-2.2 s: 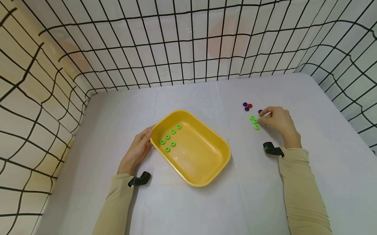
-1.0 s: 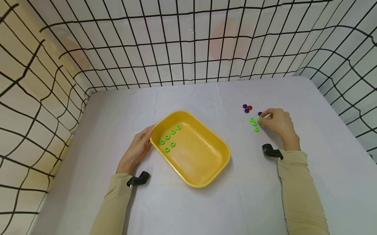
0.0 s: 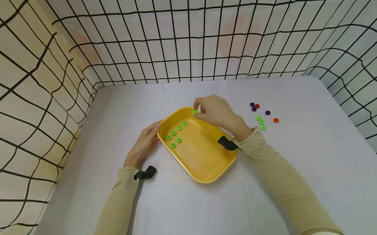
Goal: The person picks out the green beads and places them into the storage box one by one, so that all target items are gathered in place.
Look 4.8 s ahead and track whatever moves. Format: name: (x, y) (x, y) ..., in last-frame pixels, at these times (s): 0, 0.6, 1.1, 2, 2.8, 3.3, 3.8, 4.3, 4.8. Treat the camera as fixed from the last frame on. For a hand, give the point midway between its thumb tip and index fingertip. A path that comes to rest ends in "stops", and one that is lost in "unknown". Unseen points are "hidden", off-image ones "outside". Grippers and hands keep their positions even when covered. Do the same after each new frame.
green ring bead: (195, 112) (184, 132) (185, 135) stops
right hand: (199, 114) (187, 133) (189, 133) (189, 128) (257, 117) (267, 127) stops

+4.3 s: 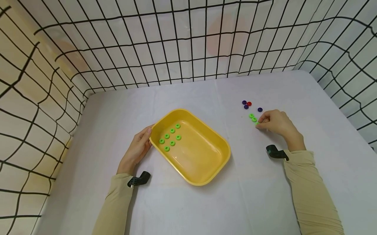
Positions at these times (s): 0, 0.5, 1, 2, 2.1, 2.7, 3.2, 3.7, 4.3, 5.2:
green ring bead: (257, 124) (257, 123) (224, 108) hidden hidden hidden hidden (184, 132) stops
right hand: (260, 125) (259, 123) (225, 111) (184, 129) (184, 129) (185, 130) (186, 127) (219, 109) (254, 121) (258, 121)

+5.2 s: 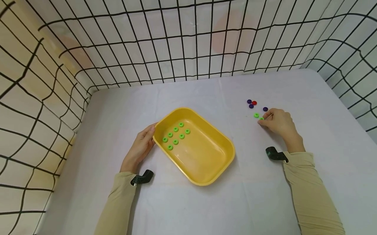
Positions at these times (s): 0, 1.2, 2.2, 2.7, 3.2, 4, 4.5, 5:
green ring bead: (262, 119) (175, 145) (174, 154) stops
green ring bead: (257, 116) (257, 116) (257, 116) (257, 116) (257, 115) (257, 114) (252, 109) hidden
right hand: (264, 120) (177, 146) (177, 154) (188, 130) (236, 115) (258, 116) (254, 110) unknown

